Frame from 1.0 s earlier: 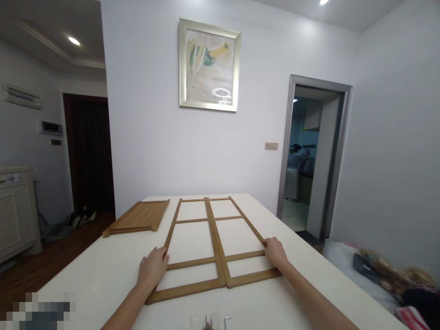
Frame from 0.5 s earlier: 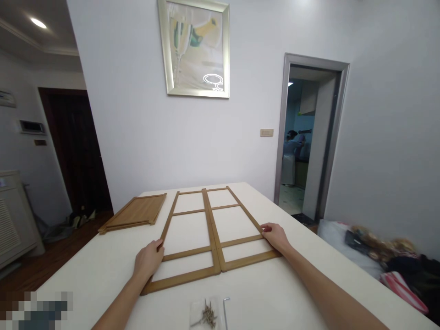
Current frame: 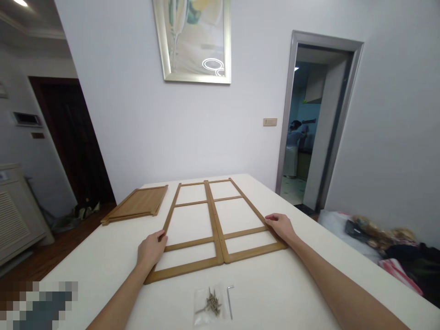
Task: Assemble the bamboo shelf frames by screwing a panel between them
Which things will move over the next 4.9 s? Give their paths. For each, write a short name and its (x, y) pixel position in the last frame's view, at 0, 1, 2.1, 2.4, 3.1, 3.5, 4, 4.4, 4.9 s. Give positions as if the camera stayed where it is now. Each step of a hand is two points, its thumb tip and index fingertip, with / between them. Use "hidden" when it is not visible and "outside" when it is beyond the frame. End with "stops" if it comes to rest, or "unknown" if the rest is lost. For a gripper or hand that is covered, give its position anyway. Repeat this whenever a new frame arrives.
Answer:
left hand: (164, 235)/(163, 231) (165, 236)/(163, 232) (163, 235)/(165, 233) (165, 235)/(166, 234) (164, 236)/(165, 233) (164, 236)/(166, 233) (165, 235)/(166, 233) (165, 235)/(166, 233) (174, 233)/(177, 231)
right hand: (268, 220)/(265, 219) (266, 221)/(264, 220) (267, 220)/(265, 220) (266, 220)/(263, 218) (260, 223)/(257, 223) (233, 251)/(235, 251) (234, 252)/(233, 254) (236, 266)/(234, 255) (232, 263)/(232, 255)

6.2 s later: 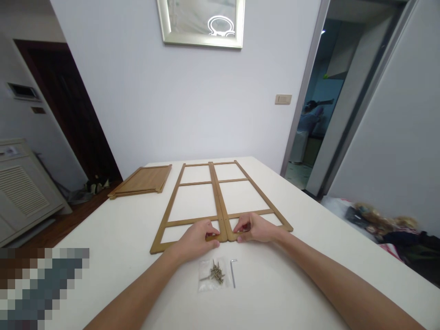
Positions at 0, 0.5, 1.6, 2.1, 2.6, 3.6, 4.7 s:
solid bamboo shelf panel: (144, 180) (144, 180) (144, 180) (144, 180) (144, 180) (145, 182) (188, 170)
left hand: (220, 242)/(219, 242) (179, 203)/(181, 205) (161, 208)/(160, 206) (207, 225)/(208, 215) (197, 209)/(197, 208) (161, 192)/(160, 191) (152, 179)/(148, 189)
right hand: (237, 241)/(235, 234) (268, 192)/(266, 194) (279, 198)/(277, 198) (234, 220)/(230, 213) (234, 219)/(232, 211) (236, 219)/(232, 212) (240, 217)/(238, 215)

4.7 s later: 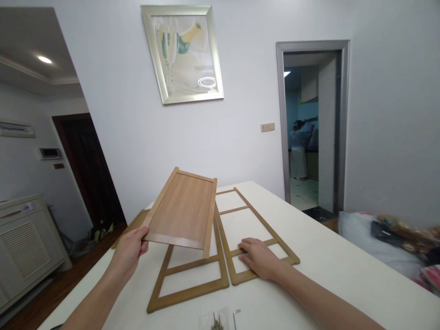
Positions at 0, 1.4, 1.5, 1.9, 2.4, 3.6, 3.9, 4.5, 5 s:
solid bamboo shelf panel: (184, 209) (180, 218) (179, 219) (179, 219) (179, 219) (179, 219) (180, 218) (179, 225) (178, 219)
left hand: (149, 224)/(146, 235) (164, 261)/(168, 262) (164, 262)/(168, 264) (162, 263)/(163, 270) (160, 264)/(166, 261) (160, 262)/(167, 259) (160, 262)/(166, 259) (149, 254)/(148, 265) (142, 248)/(149, 243)
right hand: (240, 255)/(238, 251) (215, 243)/(219, 243) (215, 243)/(220, 245) (214, 244)/(219, 249) (216, 244)/(226, 247) (215, 242)/(223, 249) (216, 242)/(223, 249) (224, 217)/(218, 205) (219, 215)/(224, 218)

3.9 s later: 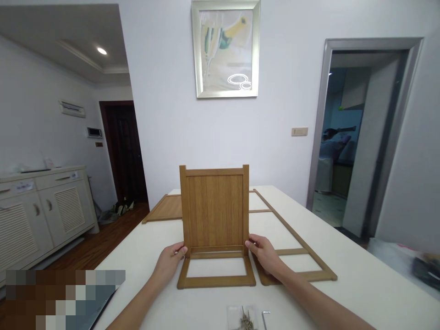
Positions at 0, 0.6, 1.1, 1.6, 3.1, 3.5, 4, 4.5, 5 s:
solid bamboo shelf panel: (215, 209) (226, 215) (224, 209) (222, 212) (216, 208) (210, 211) (205, 212) (208, 207) (193, 210)
left hand: (190, 246)/(194, 245) (188, 236)/(186, 246) (181, 230)/(184, 226) (191, 240)/(193, 239) (193, 244)/(193, 242) (187, 232)/(189, 228) (179, 229)/(181, 228) (181, 224)/(184, 221) (170, 228)/(173, 225)
right hand: (245, 240)/(252, 249) (259, 217)/(254, 204) (256, 214)/(259, 218) (247, 219)/(256, 226) (243, 241)/(247, 244) (242, 242)/(244, 243) (239, 242)/(243, 245) (240, 239)/(248, 243) (258, 231)/(258, 224)

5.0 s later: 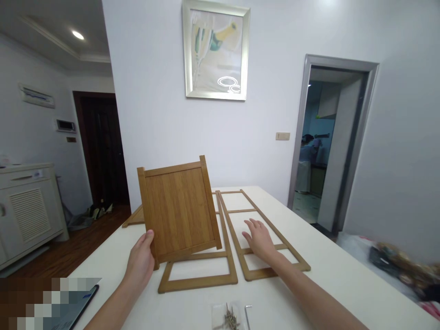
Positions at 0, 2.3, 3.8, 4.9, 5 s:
bamboo ladder-shaped side frame: (203, 254) (203, 254) (203, 228) (185, 222) (185, 223)
bamboo ladder-shaped side frame: (253, 226) (285, 219) (293, 220) stops
solid bamboo shelf panel: (179, 211) (184, 220) (254, 221) (257, 231) (257, 232)
left hand: (153, 230)/(157, 227) (161, 234)/(163, 233) (171, 258)/(165, 266) (149, 228)/(140, 224) (147, 228)/(139, 224)
right hand: (243, 229)/(243, 222) (281, 237)/(288, 229) (271, 226)/(271, 225) unknown

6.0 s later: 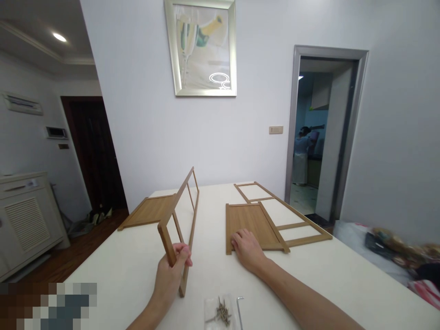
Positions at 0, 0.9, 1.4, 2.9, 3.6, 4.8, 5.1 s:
bamboo ladder-shaped side frame: (184, 217) (193, 219) (192, 215) (187, 215) (186, 213) stops
solid bamboo shelf panel: (251, 226) (251, 226) (250, 226) (239, 202) (232, 231) (231, 234) (227, 223)
left hand: (189, 244)/(186, 248) (201, 256)/(198, 278) (199, 257)/(197, 279) (191, 251)/(193, 270) (187, 251)/(192, 253) (193, 255)/(195, 247) (189, 252)/(190, 242)
right hand: (236, 240)/(233, 242) (234, 239)/(234, 243) (269, 225)/(274, 228) (256, 213)/(257, 205) (250, 229)/(248, 225) (250, 228)/(250, 226) (258, 205)/(259, 202)

